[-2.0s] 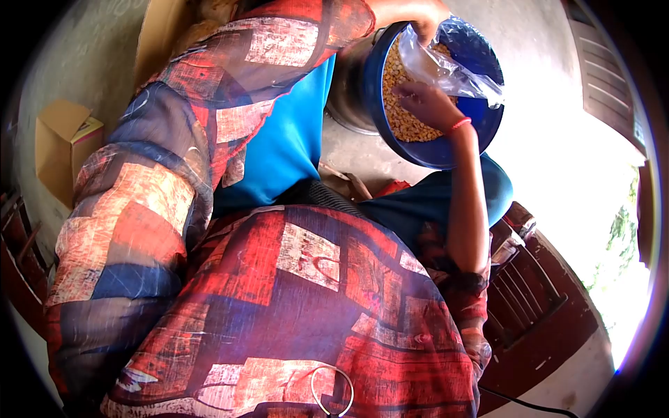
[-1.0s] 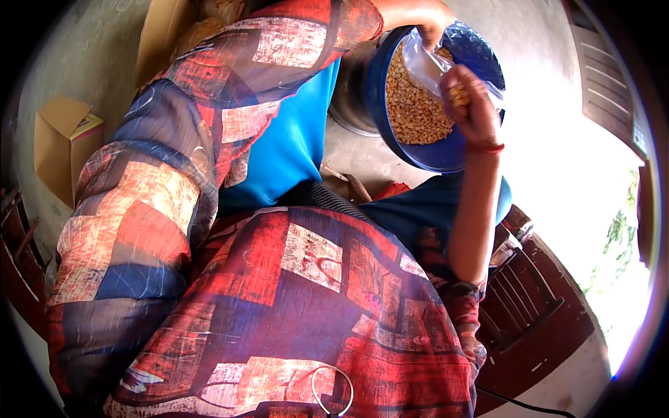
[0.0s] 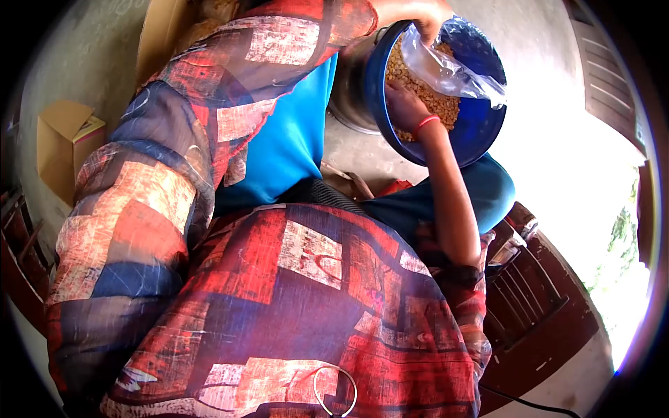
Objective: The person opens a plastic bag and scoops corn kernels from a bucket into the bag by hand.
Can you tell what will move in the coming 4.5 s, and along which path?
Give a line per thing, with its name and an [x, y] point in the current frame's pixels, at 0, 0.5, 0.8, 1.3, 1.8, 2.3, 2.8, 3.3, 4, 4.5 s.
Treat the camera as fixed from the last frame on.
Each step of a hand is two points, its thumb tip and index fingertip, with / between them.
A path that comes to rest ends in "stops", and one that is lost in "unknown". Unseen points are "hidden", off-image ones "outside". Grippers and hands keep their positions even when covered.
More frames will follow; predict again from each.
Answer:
clear plastic bag: [446, 68] [445, 67] [432, 62] [445, 66] [446, 69] [446, 66] [440, 62] [438, 57] [445, 57] [436, 52]
blue plastic bucket: [436, 96] [436, 96] [436, 96] [436, 96] [436, 96] [436, 96] [436, 96] [433, 83] [433, 84] [423, 80]
handful of corn kernels: [399, 104] [406, 116] [464, 95] [429, 110] [408, 120] [412, 114] [497, 65] hidden hidden hidden
left hand: [421, 41]/[431, 35] [420, 40]/[428, 33] [420, 42]/[427, 34] [422, 41]/[427, 32] [421, 44]/[428, 35] [424, 44]/[437, 34] [420, 51]/[440, 14] [411, 50]/[428, 6] [438, 31]/outside outside
right hand: [381, 101]/[375, 84] [397, 103]/[395, 109] [469, 66]/[457, 78] [507, 49]/[490, 47] [396, 108]/[398, 107] [400, 97]/[394, 105] [505, 48]/[490, 50] [457, 91]/[455, 80] [480, 69]/[495, 55] [471, 76]/[479, 63]

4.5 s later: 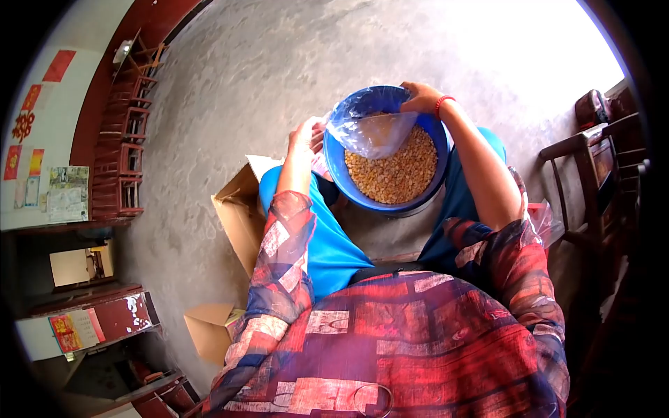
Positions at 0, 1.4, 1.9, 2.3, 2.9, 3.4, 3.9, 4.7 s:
clear plastic bag: [372, 126] [386, 127] [383, 127] [377, 134] [384, 122] [385, 128] stops
handful of corn kernels: hidden [383, 189] [388, 178] [373, 106] [388, 161] [394, 190] [391, 181] [395, 174]
left hand: [320, 120]/[320, 123] [362, 125]/[364, 114] [345, 116]/[346, 103] [358, 130]/[357, 121] [359, 133]/[357, 124] [357, 130]/[356, 124] [356, 131]/[355, 124] [366, 139]/[370, 126]
right hand: [403, 108]/[399, 89] [383, 190]/[378, 185] [377, 187]/[384, 189] [363, 97]/[359, 103] [375, 162]/[378, 169] [392, 198]/[393, 194] [381, 192]/[387, 194] [392, 181]/[395, 179]

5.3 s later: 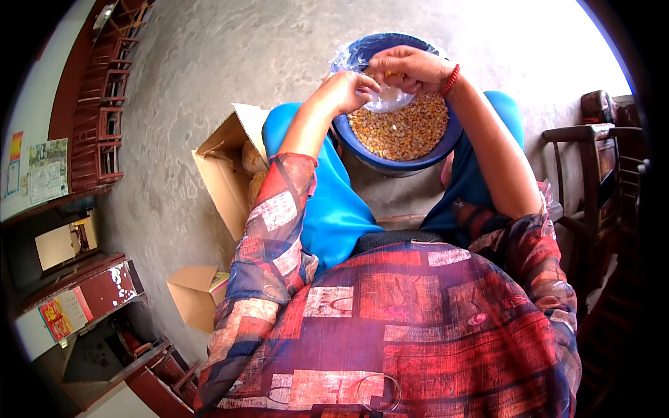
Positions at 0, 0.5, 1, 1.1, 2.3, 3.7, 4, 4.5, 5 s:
clear plastic bag: [385, 92] [387, 82] [383, 78] [377, 84] [394, 79] [395, 82] [389, 83] [382, 77] [385, 75]
handful of corn kernels: [390, 74] [386, 70] hidden hidden [398, 123] hidden hidden hidden hidden
left hand: [370, 98]/[376, 88] [370, 98]/[375, 90] [358, 64]/[356, 61] [363, 68]/[358, 66] [368, 89]/[368, 80] [372, 97]/[370, 86] [371, 86]/[368, 76] [344, 80]/[324, 40] [337, 99]/[326, 65]
right hand: [373, 63]/[379, 77] [387, 35]/[376, 39] [414, 28]/[409, 39] [399, 62]/[397, 76] [391, 133]/[397, 136] [426, 20]/[422, 15] [423, 51]/[424, 45] [430, 64]/[432, 42] [438, 78]/[437, 53]

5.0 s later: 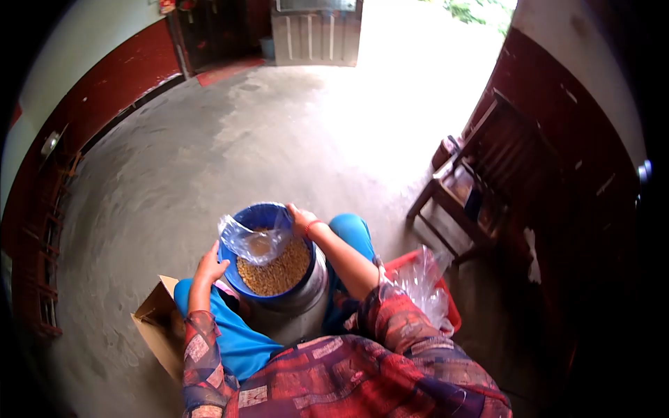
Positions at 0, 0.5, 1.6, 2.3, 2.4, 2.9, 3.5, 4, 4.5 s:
left hand: [228, 263]/[217, 239] [224, 264]/[222, 251] [225, 260]/[219, 253] [222, 232]/[207, 226] [227, 221]/[210, 216] [223, 232]/[218, 224] [218, 230]/[208, 214] [220, 229]/[208, 229] [225, 239]/[210, 224]

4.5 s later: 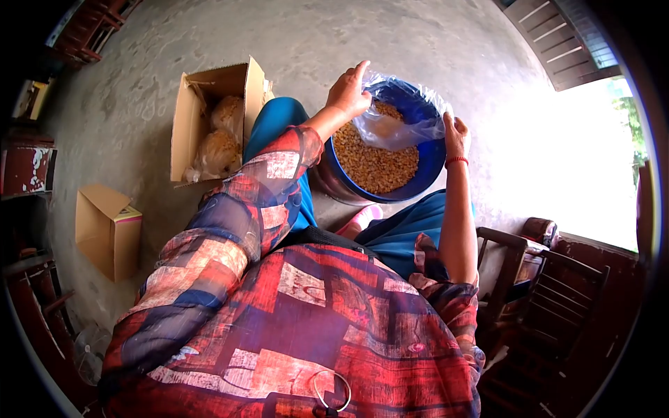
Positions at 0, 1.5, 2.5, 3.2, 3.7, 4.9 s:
left hand: [365, 90]/[366, 63] [371, 94]/[367, 72] [364, 96]/[363, 81] [367, 95]/[363, 82] [363, 94]/[362, 81] [366, 102]/[362, 72]
right hand: [446, 113]/[446, 122] [426, 119]/[429, 120] [430, 129]/[428, 126] [431, 130]/[436, 122] [429, 128]/[436, 121] [451, 128]/[455, 117]

